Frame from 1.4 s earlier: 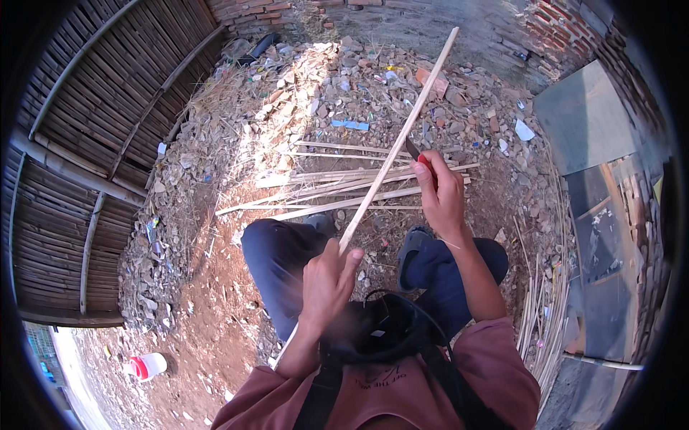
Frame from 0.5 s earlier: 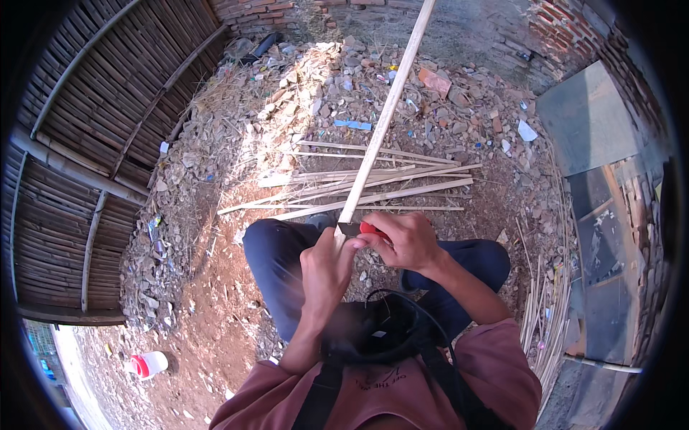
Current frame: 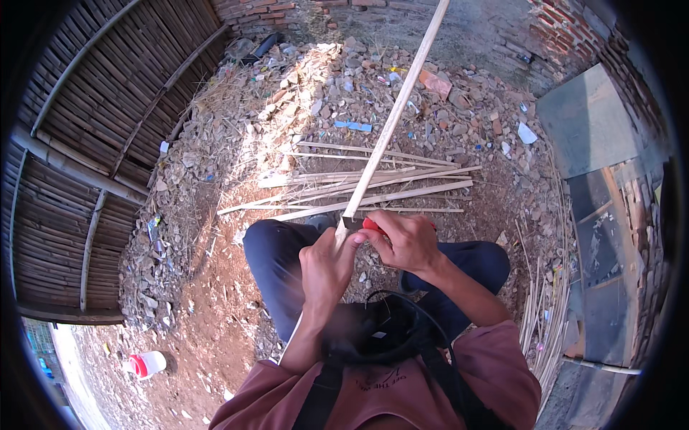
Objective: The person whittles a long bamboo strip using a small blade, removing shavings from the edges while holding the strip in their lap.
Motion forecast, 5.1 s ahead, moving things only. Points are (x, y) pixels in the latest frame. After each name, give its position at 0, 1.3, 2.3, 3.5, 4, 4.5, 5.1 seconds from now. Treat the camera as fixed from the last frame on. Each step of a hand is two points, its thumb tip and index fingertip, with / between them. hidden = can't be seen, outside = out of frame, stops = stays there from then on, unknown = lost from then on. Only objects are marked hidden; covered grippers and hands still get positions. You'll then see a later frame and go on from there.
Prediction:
long bamboo strip: (369, 171) (359, 183) (399, 133) (388, 137) (391, 137) (381, 155) (371, 150)
red utility knife: (372, 225) (415, 166) (402, 175) (392, 177) (405, 160) (451, 139) (374, 204)
left hand: (363, 233)/(341, 249) (341, 240)/(334, 255) (395, 192)/(383, 190) (384, 190)/(373, 185) (384, 190)/(368, 204) (381, 218)/(359, 222) (377, 218)/(369, 216)
right hand: (358, 235)/(372, 227) (407, 171)/(410, 152) (391, 182)/(396, 170) (378, 185)/(389, 171) (389, 168)/(398, 155) (444, 136)/(445, 133) (365, 216)/(369, 200)

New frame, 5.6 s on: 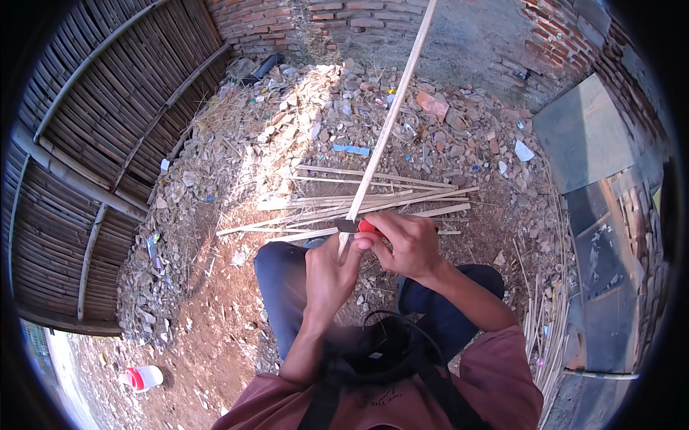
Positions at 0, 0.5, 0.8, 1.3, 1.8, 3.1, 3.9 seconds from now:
long bamboo strip: (365, 183) (364, 182) (383, 205) (359, 180) stops
red utility knife: (369, 227) (371, 220) (438, 149) (384, 220) (369, 238) stops
left hand: (367, 237)/(361, 240) (368, 230)/(358, 235) (378, 257)/(355, 281) (370, 249)/(346, 259) (370, 250)/(348, 251) (369, 248)/(346, 245) (365, 243)/(347, 239)
right hand: (357, 240)/(366, 223) (358, 228)/(369, 216) (428, 148)/(434, 146) (370, 232)/(378, 218) (362, 249)/(367, 233) stops

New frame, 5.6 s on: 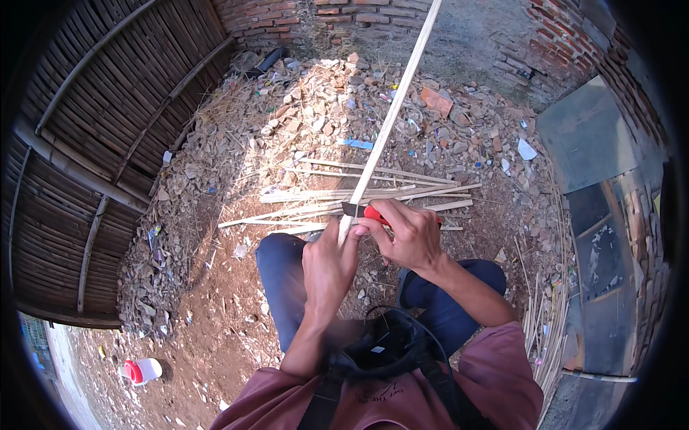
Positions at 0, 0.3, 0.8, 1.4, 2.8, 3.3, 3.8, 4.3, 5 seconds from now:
long bamboo strip: (367, 173) (363, 176) (368, 192) (354, 176) (354, 175) (354, 176) (355, 177) (350, 177) (346, 175)
red utility knife: (376, 214) (376, 205) (422, 158) (366, 232) (367, 218) (371, 209) (383, 211) (366, 231) (363, 224)
left hand: (358, 226)/(346, 229) (373, 233)/(350, 236) (366, 250)/(344, 257) (368, 242)/(343, 251) (360, 227)/(335, 247) (354, 226)/(337, 241) (369, 241)/(341, 240) (362, 240)/(345, 239) (353, 231)/(343, 232)
right hand: (361, 222)/(373, 213) (365, 211)/(376, 205) (409, 159)/(415, 157) (354, 245)/(364, 230) (355, 227)/(367, 219) (359, 216)/(369, 210) (374, 212)/(381, 202) (356, 241)/(361, 229) (355, 231)/(362, 222)

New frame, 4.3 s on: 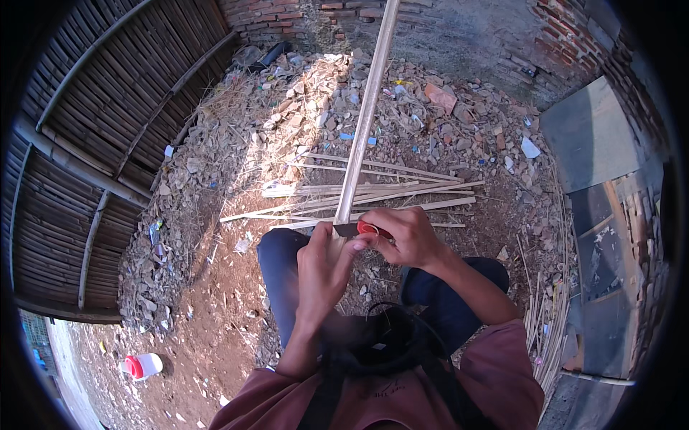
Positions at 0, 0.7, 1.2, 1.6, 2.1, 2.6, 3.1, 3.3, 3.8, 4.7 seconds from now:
long bamboo strip: (353, 172) (349, 171) (350, 172) (373, 184) (357, 175) (357, 176) (353, 174) (365, 183) (368, 186) (357, 178)
red utility knife: (369, 228) (366, 220) (369, 210) (416, 164) (368, 229) (368, 220) (366, 214) (394, 177) (400, 187) (364, 229)
left hand: (365, 236)/(347, 236) (357, 227)/(346, 229) (358, 220)/(346, 221) (373, 242)/(357, 244) (368, 244)/(362, 237) (366, 230)/(356, 230) (367, 225)/(349, 231) (370, 236)/(353, 248) (353, 242)/(347, 270) (354, 236)/(351, 252)
right hand: (359, 238)/(364, 225) (358, 228)/(365, 218) (362, 218)/(367, 208) (402, 165)/(410, 161) (358, 240)/(364, 228) (355, 233)/(368, 219) (354, 225)/(366, 217) (381, 182)/(390, 176) (394, 189)/(397, 182) (357, 239)/(365, 228)

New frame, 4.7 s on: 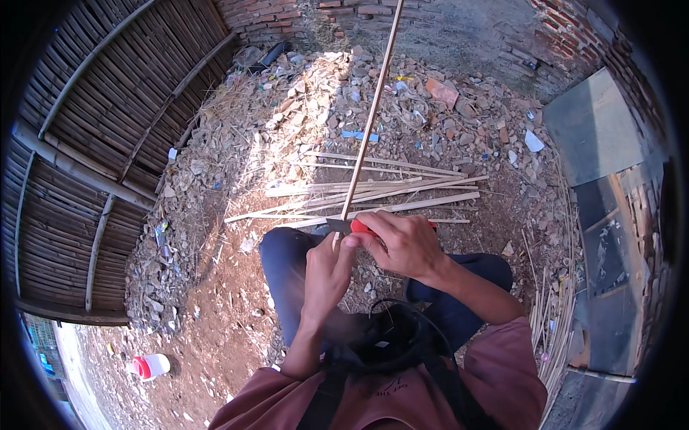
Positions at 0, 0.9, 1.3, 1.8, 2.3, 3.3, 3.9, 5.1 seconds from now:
long bamboo strip: (355, 176) (363, 180) (357, 189) (363, 203) (368, 208) (382, 202) (373, 179) (362, 176)
red utility knife: (363, 227) (381, 190) (378, 192) (420, 141) (444, 146) (443, 164) (372, 241) (368, 234)
left hand: (354, 234)/(351, 250) (365, 237)/(349, 252) (363, 245)/(345, 259) (360, 270)/(343, 279) (342, 278)/(329, 293) (355, 263)/(342, 253) (368, 260)/(344, 241) (365, 245)/(337, 243)
right hand: (356, 237)/(364, 226) (370, 203)/(376, 194) (372, 198)/(377, 188) (409, 144)/(415, 140) (430, 136)/(421, 138) (421, 156)/(414, 154) (359, 258)/(368, 238) (359, 246)/(365, 231)

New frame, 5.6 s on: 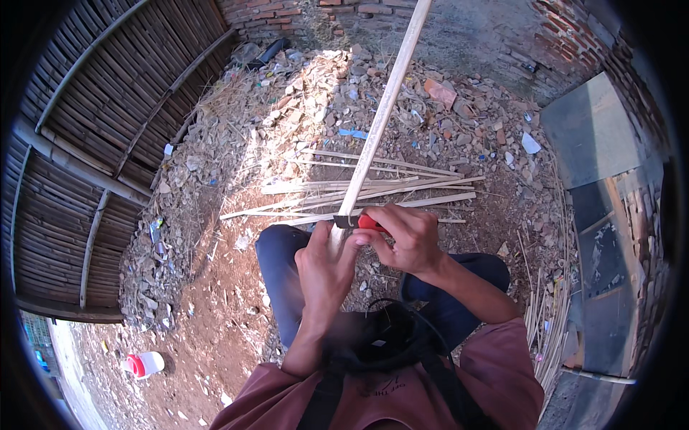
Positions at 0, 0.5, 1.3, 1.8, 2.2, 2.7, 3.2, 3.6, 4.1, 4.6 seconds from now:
long bamboo strip: (361, 172) (364, 180) (359, 175) (359, 175) (356, 177) (357, 176) (355, 175) (355, 175) (365, 186) (374, 203)
red utility knife: (369, 223) (415, 164) (369, 233) (369, 223) (379, 198) (383, 216) (368, 228) (369, 219) (393, 184) (422, 147)
left hand: (366, 231)/(342, 234) (359, 246)/(340, 252) (366, 246)/(347, 242) (360, 231)/(340, 246) (365, 233)/(337, 248) (370, 246)/(348, 246) (355, 239)/(344, 245) (354, 235)/(342, 236) (364, 247)/(345, 253) (365, 274)/(344, 279)
right hand: (357, 233)/(367, 217) (396, 170)/(405, 163) (358, 245)/(366, 229) (359, 232)/(368, 221) (371, 201)/(381, 192) (372, 222)/(380, 211) (357, 240)/(366, 226) (359, 230)/(368, 217) (376, 196)/(386, 188) (406, 153)/(412, 149)

